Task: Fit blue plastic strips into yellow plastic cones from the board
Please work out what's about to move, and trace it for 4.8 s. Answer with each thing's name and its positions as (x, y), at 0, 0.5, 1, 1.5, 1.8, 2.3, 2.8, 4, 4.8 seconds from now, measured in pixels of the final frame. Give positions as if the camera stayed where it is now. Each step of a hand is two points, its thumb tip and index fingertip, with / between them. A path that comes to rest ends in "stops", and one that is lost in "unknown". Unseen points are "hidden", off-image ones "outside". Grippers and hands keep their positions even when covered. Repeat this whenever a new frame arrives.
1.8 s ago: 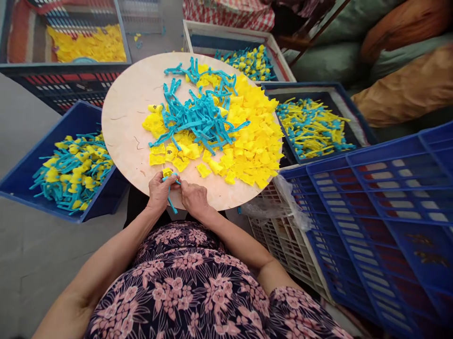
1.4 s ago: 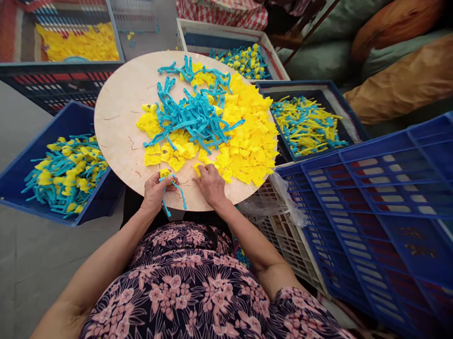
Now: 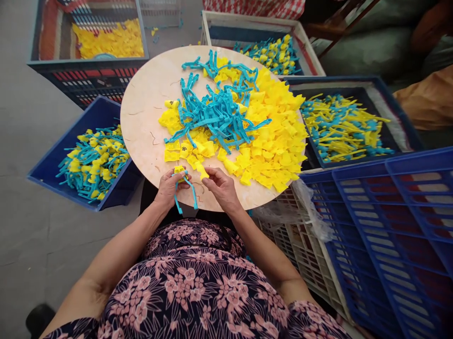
yellow plastic cone half: (179, 170) (180, 172) (181, 176) (181, 178) (185, 180) (179, 177) (183, 184) (172, 181) (187, 184)
yellow plastic cone half: (202, 172) (193, 174) (184, 175) (184, 176) (187, 178) (183, 180) (187, 188) (175, 182) (191, 188)
blue plastic strip: (176, 197) (181, 197) (184, 198) (185, 198) (187, 201) (180, 202) (185, 207) (174, 205) (183, 212)
blue plastic strip: (193, 190) (187, 181) hidden hidden hidden (203, 203) (194, 191) (194, 199) (199, 197)
left hand: (188, 173)/(186, 169) (185, 169)/(187, 167) (168, 161)/(187, 166) (169, 159)/(191, 165) (185, 164)/(191, 171) (181, 171)/(185, 171) (190, 194)/(193, 178) (170, 172)/(179, 173) (190, 191)/(195, 176)
right hand: (201, 178)/(201, 170) (192, 182)/(193, 172) (183, 183)/(187, 171) (189, 182)/(187, 174) (192, 184)/(189, 180) (187, 187)/(188, 177) (180, 201)/(183, 193) (188, 192)/(183, 185) (185, 201)/(183, 198)

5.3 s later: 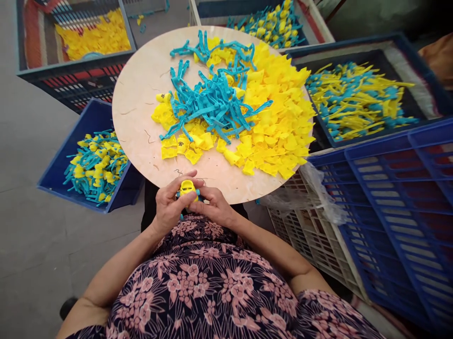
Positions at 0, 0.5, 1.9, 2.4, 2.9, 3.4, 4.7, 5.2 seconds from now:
yellow plastic cone half: (187, 186) (192, 179) (163, 172) (159, 167) (157, 172) (161, 179) (197, 182) (201, 189)
yellow plastic cone half: (189, 192) (193, 182) (165, 174) (161, 169) (160, 176) (161, 183) (197, 186) (202, 193)
blue plastic strip: (180, 214) hidden (169, 184) (163, 182) (173, 200) (181, 200) (193, 210) (191, 224)
blue plastic strip: (200, 198) (203, 206) (188, 170) (185, 170) (178, 180) (186, 184) hidden (202, 218)
right hand: (189, 204)/(186, 198) (196, 187)/(195, 195) (177, 189)/(177, 190) (164, 195)/(171, 194) (174, 184)/(178, 174) (185, 188)/(180, 178) (184, 172)/(192, 176) (188, 170)/(198, 179)

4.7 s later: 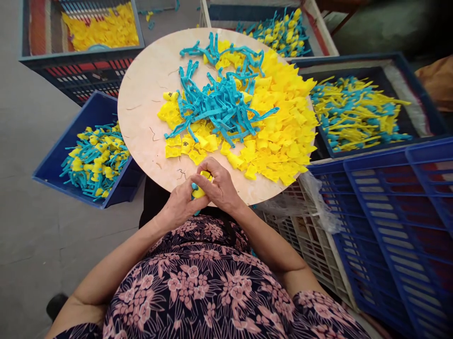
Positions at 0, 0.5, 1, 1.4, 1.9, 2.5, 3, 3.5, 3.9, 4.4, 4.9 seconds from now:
yellow plastic cone half: (202, 184) (205, 191) (207, 190) (203, 186) (196, 181) (197, 183) (189, 187) (194, 183) (200, 187) (199, 189) (206, 191)
yellow plastic cone half: (202, 187) (206, 195) (209, 192) (205, 189) (198, 183) (198, 184) (191, 188) (196, 183) (202, 190) (200, 192) (207, 193)
blue plastic strip: (195, 211) (193, 226) (203, 218) (199, 215) (192, 210) (189, 212) (184, 215) (185, 219) (193, 202) (192, 204) (178, 232)
blue plastic strip: hidden (204, 220) (213, 213) (212, 213) (207, 209) (209, 210) (206, 222) (206, 214) (199, 219) (196, 221) (194, 226)
left hand: (210, 195)/(205, 185) (218, 200)/(209, 190) (205, 178)/(217, 186) (200, 175)/(212, 186) (191, 170)/(202, 177) (192, 174)/(203, 178) (175, 171)/(201, 175) (209, 192)/(208, 186) (209, 200)/(206, 188) (209, 203)/(206, 196) (212, 209)/(212, 196)
right hand: (191, 173)/(197, 177) (194, 171)/(203, 181) (199, 166)/(199, 180) (195, 160)/(195, 179) (195, 192)/(184, 171) (199, 191)/(186, 172) (188, 206)/(180, 170) (204, 190)/(192, 160) (201, 192)/(187, 176) (205, 184)/(188, 175) (188, 201)/(193, 199)

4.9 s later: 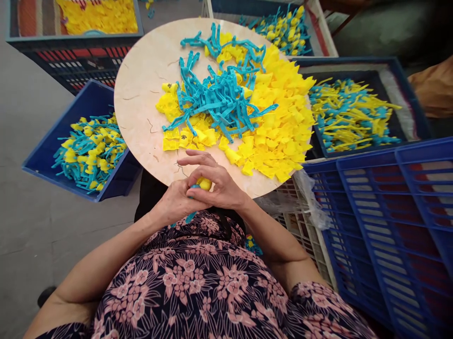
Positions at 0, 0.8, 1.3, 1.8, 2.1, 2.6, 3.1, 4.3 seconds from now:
yellow plastic cone half: (204, 184) (197, 184) (184, 171) (183, 176) (194, 190) (161, 162) (169, 174) hidden
yellow plastic cone half: (205, 186) (198, 187) (185, 173) (185, 179) (195, 195) (163, 164) (170, 178) hidden
blue plastic strip: (175, 223) (176, 223) (173, 203) (180, 208) (183, 204) (159, 194) (160, 187) hidden
blue plastic strip: (190, 218) (201, 218) (200, 198) (201, 202) (205, 191) (186, 181) (177, 194) hidden
left hand: (209, 201)/(209, 189) (208, 199)/(209, 204) (185, 161)/(196, 169) (193, 179)/(194, 171) (205, 201)/(210, 183) (156, 148)/(175, 155) (181, 186)/(180, 172) (180, 155)/(181, 154)
right hand: (186, 192)/(190, 191) (190, 176)/(184, 181) (205, 148)/(184, 148) (183, 197)/(174, 182) (196, 211)/(182, 190) (217, 162)/(190, 166) (220, 171)/(210, 168) (202, 156)/(197, 157)

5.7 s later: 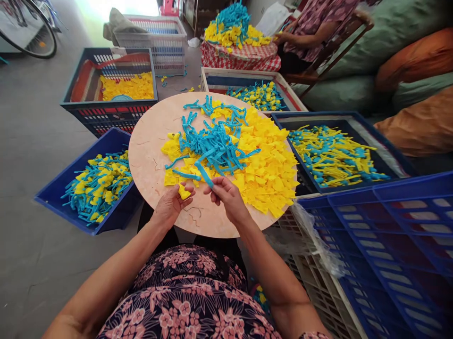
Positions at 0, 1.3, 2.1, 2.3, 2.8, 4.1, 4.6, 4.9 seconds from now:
yellow plastic cone half: (185, 192) (176, 187) (172, 194) (175, 193) (174, 194) (178, 194) stops
blue plastic strip: (205, 175) (181, 203) (176, 206) (181, 205) (180, 214) stops
blue plastic strip: (186, 175) (185, 179) (185, 179) (185, 179) (182, 179) (204, 200) (190, 196) (187, 196)
left hand: (180, 183)/(185, 183) (170, 183)/(175, 180) (169, 190)/(171, 185) (182, 195)/(172, 184) (181, 196)/(179, 188) (180, 196)/(182, 186) (182, 196)/(183, 188) (184, 196)/(184, 190)
right hand: (212, 184)/(212, 183) (187, 217)/(180, 213) (185, 215)/(179, 215) (186, 215)/(181, 212) (188, 188)/(189, 186) (208, 199)/(206, 202) (195, 200)/(190, 195) (192, 202)/(188, 196)

